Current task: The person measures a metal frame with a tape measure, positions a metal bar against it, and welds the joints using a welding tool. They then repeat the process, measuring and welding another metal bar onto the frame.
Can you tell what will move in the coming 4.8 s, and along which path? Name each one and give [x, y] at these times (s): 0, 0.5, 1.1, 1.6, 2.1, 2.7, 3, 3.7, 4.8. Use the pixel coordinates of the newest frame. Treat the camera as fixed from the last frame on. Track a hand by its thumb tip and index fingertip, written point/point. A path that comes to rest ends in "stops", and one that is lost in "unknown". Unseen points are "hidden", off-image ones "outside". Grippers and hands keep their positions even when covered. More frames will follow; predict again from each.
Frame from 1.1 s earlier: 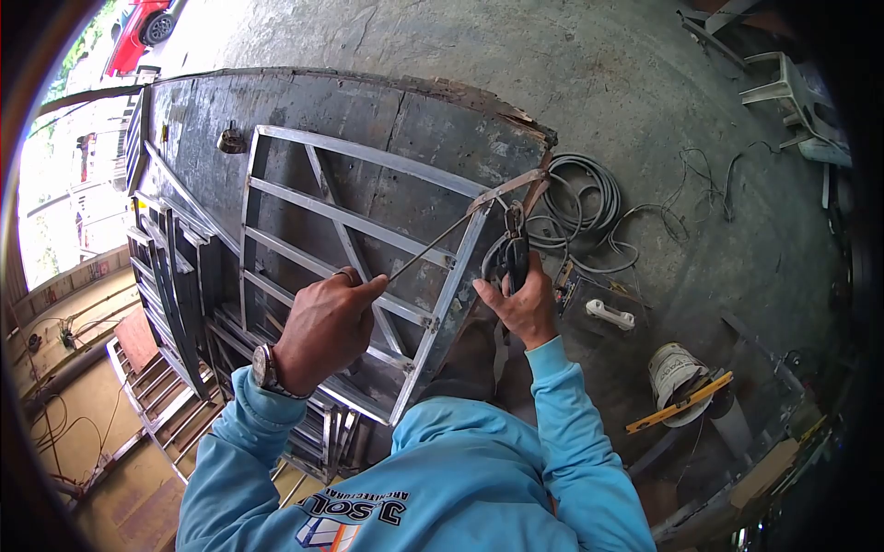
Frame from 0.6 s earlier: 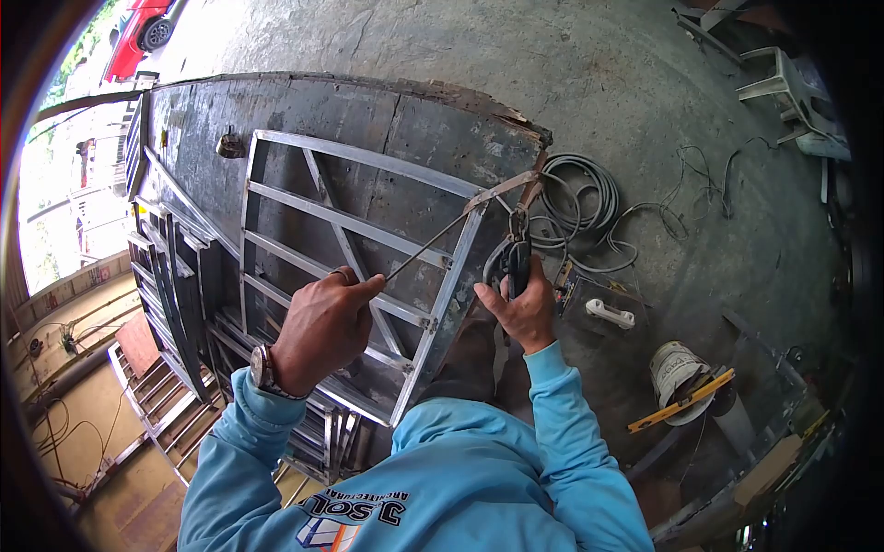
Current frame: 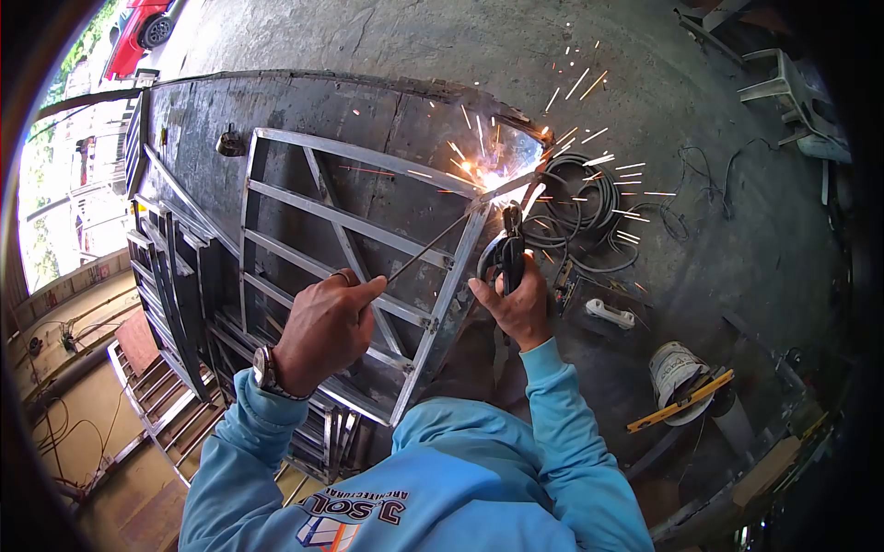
black welding electrode holder: [512, 253] [516, 259] [510, 255] [530, 289] [524, 277] [511, 255] [509, 252] [514, 255] [527, 270]
thin metal rod: [421, 251] [420, 254] [413, 259] [425, 303] [439, 285] [443, 285] stops
left hand: [363, 308]/[380, 282] [361, 301]/[376, 286] [365, 306]/[367, 293] [384, 355]/[386, 345] [416, 344]/[415, 334] [425, 343]/[426, 333] [424, 342]/[427, 329] [418, 340]/[419, 330] [424, 343]/[428, 336]
right hand: [468, 282]/[502, 268] [476, 285]/[505, 265] [468, 282]/[499, 265] [487, 311]/[519, 290] [483, 309]/[513, 282] [475, 289]/[504, 263] [472, 287]/[503, 260] [478, 286]/[503, 261] [486, 297]/[513, 271]

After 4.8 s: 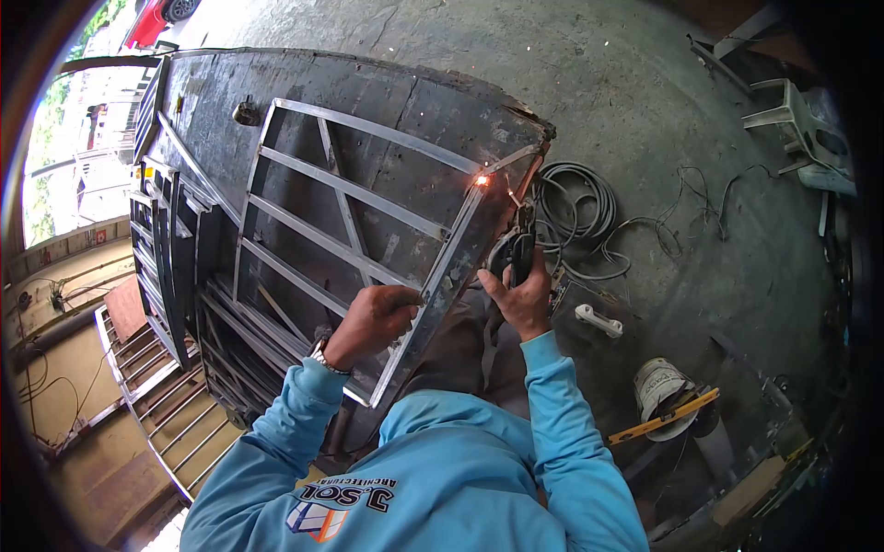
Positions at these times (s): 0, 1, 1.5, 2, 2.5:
black welding electrode holder: [522, 250] [503, 228] stops
right hand: [480, 272]/[508, 251] [466, 255]/[495, 238] [465, 252]/[495, 237] [467, 251]/[492, 234] [461, 253]/[487, 236]

